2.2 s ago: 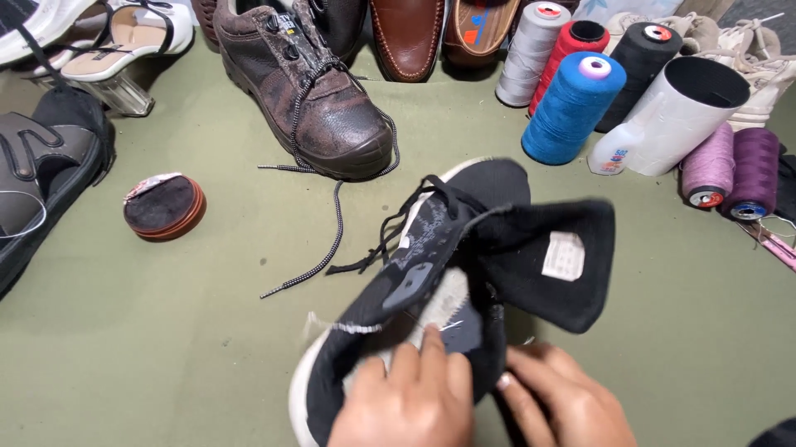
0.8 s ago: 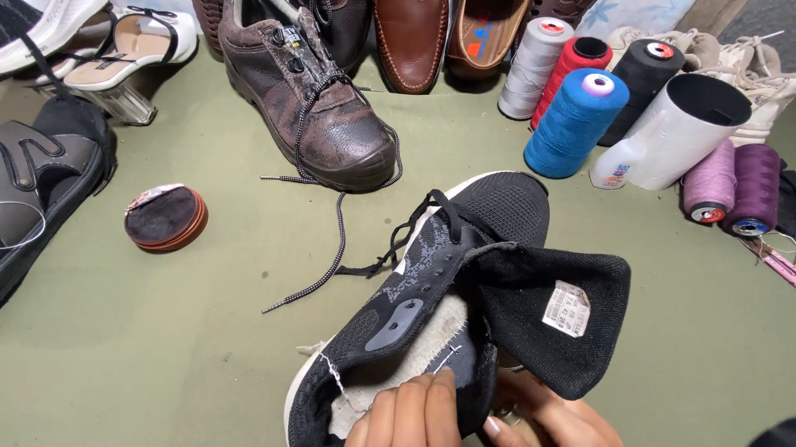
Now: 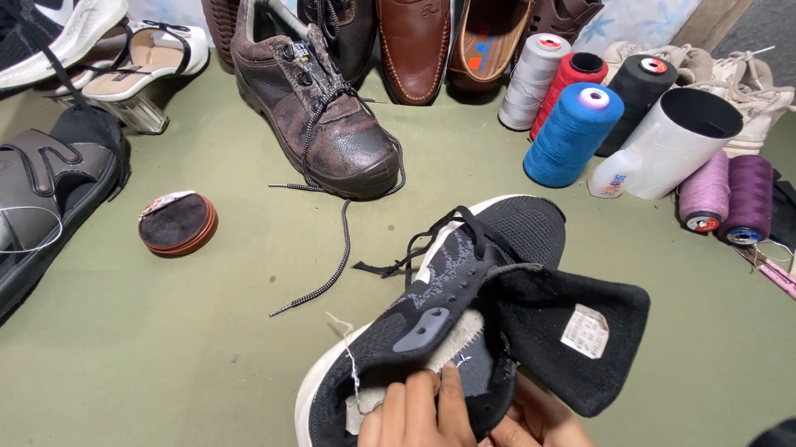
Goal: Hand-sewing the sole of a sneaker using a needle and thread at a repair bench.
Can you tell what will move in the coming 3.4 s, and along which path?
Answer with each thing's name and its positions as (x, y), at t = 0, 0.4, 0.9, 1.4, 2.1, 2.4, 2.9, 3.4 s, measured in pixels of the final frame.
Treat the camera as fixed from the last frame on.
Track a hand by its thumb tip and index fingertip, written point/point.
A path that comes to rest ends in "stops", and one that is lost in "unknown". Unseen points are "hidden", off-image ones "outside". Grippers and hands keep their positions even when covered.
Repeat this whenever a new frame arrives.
black sneaker with white sole: (435, 329) (436, 328) (439, 326) (420, 310) (430, 308) (436, 315) (437, 316) (432, 320)
wooden-handled sewing awl: hidden hidden hidden (522, 409) (495, 415) (498, 407) (509, 405) (509, 396)
white stitching thread: (460, 360) (463, 363) (470, 366) (474, 372) (498, 367) (520, 369) (528, 366) (479, 395)
left hand: (440, 367)/(449, 371) (461, 396)/(461, 374) (454, 358)/(452, 387) (405, 396)/(418, 386) (424, 370)/(400, 358) (430, 379)/(425, 347) (435, 383)/(423, 353) (451, 389)/(408, 387)
right hand: (484, 409)/(468, 362) (486, 408)/(486, 352) (502, 413)/(494, 373) (515, 446)/(479, 360) (503, 422)/(460, 359) (510, 417)/(464, 357) (520, 412)/(473, 359) (516, 408)/(492, 366)

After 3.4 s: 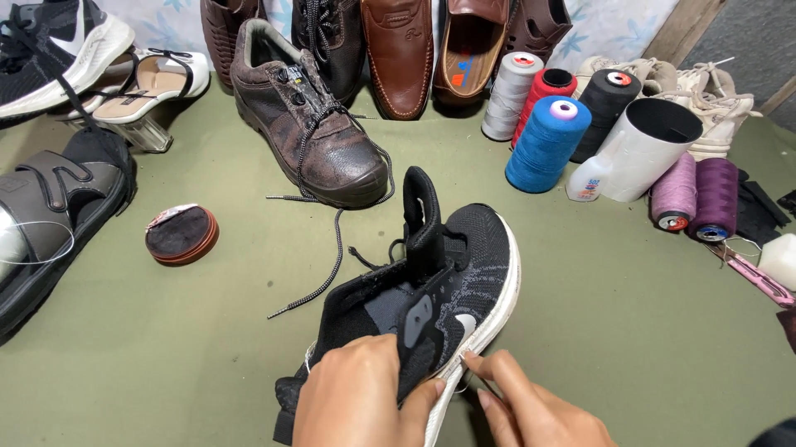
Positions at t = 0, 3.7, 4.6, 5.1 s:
black sneaker with white sole: (417, 320) (387, 300) (387, 298) (378, 295)
wooden-handled sewing awl: (491, 391) (480, 381) (453, 414) (446, 397)
white stitching thread: (460, 389) (447, 349) (448, 346) (438, 332)
left hand: (435, 384)/(394, 384) (410, 363)/(398, 335) (409, 359)/(399, 332) (397, 356)/(384, 354)
right hand: (498, 402)/(475, 363) (510, 420)/(475, 370) (467, 396)/(450, 366) (462, 410)/(432, 369)

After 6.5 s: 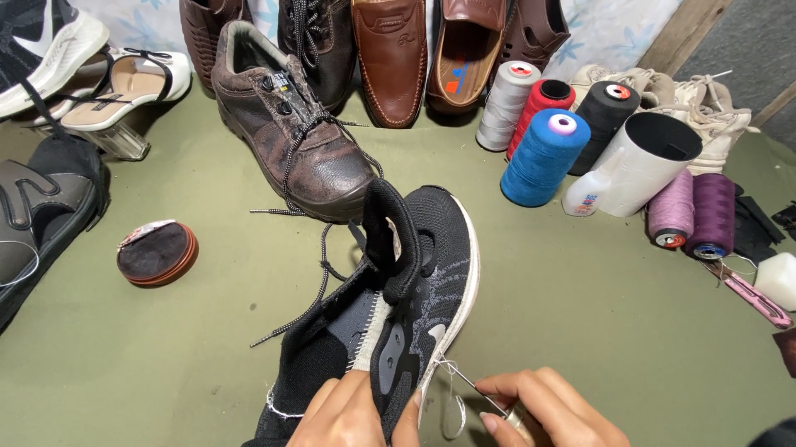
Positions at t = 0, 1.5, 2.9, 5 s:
black sneaker with white sole: (386, 329) (379, 324) (448, 335) (463, 336)
wooden-handled sewing awl: (516, 420) (509, 420) (614, 388) outside
white stitching thread: (451, 379) (438, 370) (495, 320) (503, 310)
left hand: (412, 397)/(393, 407) (403, 398)/(387, 380) (473, 381)/(448, 347) unknown
right hand: (494, 416)/(476, 399) (491, 425)/(477, 400) (614, 370)/(618, 331) unknown

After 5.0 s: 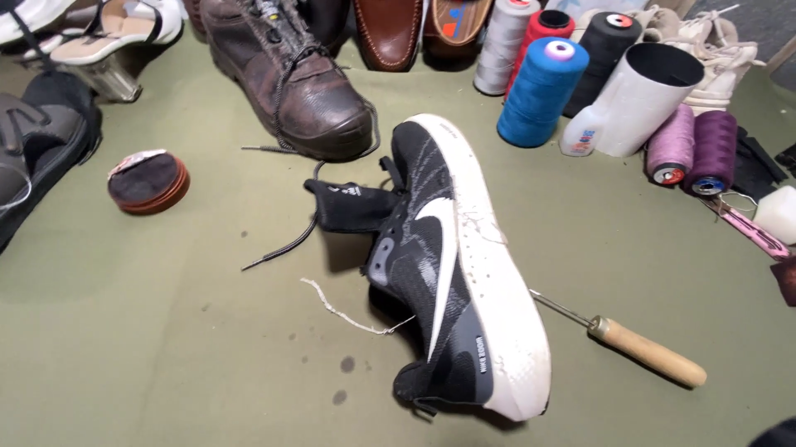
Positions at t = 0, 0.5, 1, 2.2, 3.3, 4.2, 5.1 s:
black sneaker with white sole: (448, 267) (448, 267) (448, 267) (451, 264) (439, 276) (428, 279) (428, 275)
white stitching thread: (485, 228) (485, 228) (485, 228) (485, 228) (475, 242) (490, 301) (497, 299)

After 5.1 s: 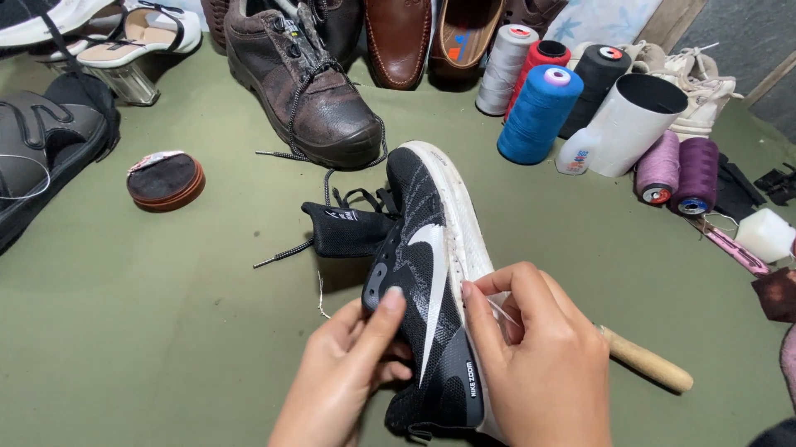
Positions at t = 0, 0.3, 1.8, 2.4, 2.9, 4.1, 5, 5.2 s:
black sneaker with white sole: (433, 286) (441, 267) (451, 249) (441, 255) (441, 253) (442, 247) (432, 296) (432, 303)
white stitching thread: (500, 310) (502, 290) (514, 265) (506, 274) (503, 273) (501, 275) (491, 353) (471, 356)
left hand: (395, 297)/(409, 308) (419, 244)/(449, 234) (443, 231)/(453, 220) (436, 239)/(440, 226) (444, 239)/(450, 228) (444, 240)/(441, 219) (445, 293)/(442, 285) (444, 303)/(441, 297)
right hand: (473, 291)/(481, 308) (478, 274)/(488, 289) (487, 247)/(497, 263) (478, 258)/(486, 274) (475, 258)/(487, 274) (474, 261)/(483, 279) (550, 428)/(528, 377) (598, 374)/(601, 318)

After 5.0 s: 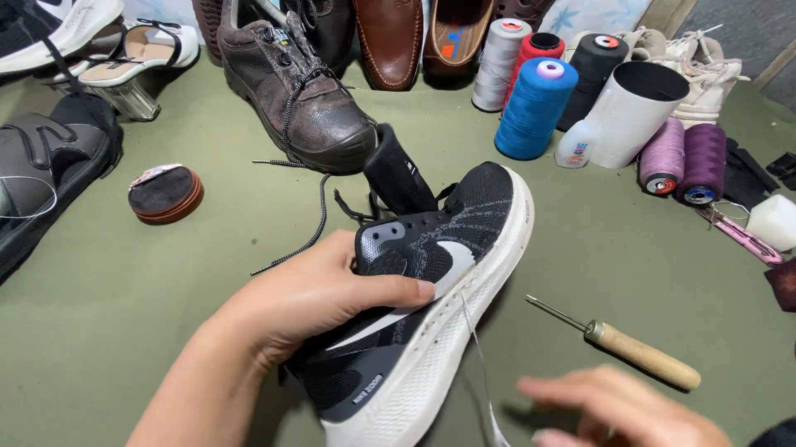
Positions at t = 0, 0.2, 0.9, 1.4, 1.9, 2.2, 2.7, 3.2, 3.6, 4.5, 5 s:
black sneaker with white sole: (417, 298) (417, 305) (417, 301) (423, 302) (423, 305) (426, 304) (433, 307) (431, 305) (429, 300) (430, 304) (433, 305)
wooden-handled sewing awl: (622, 344) (618, 344) (581, 399) (562, 393) (544, 387) (530, 394) (528, 370) (530, 368) (518, 355) (503, 352) (508, 357)
white stitching thread: (479, 354) (457, 358) (456, 358) (460, 359) (459, 361) (459, 364) (463, 364) (466, 361) (464, 360) (464, 371) (464, 374)
left hand: (428, 294)/(429, 286) (426, 304)/(427, 298) (425, 300)/(426, 291) (437, 310)/(410, 318) (436, 309)/(410, 313) (438, 314)/(398, 318) (442, 319)/(392, 322) (445, 323)/(406, 325) (444, 322)/(398, 327) (392, 260)/(394, 292) (420, 312)/(417, 323)
right hand: (551, 427)/(528, 375) (600, 370)/(601, 313) (569, 394)/(546, 359) (547, 396)/(525, 356) (549, 396)/(520, 347) (535, 376)/(521, 346) (537, 358)/(515, 340) (516, 371)/(511, 342) (507, 369)/(483, 329) (500, 367)/(473, 316) (499, 367)/(472, 319)

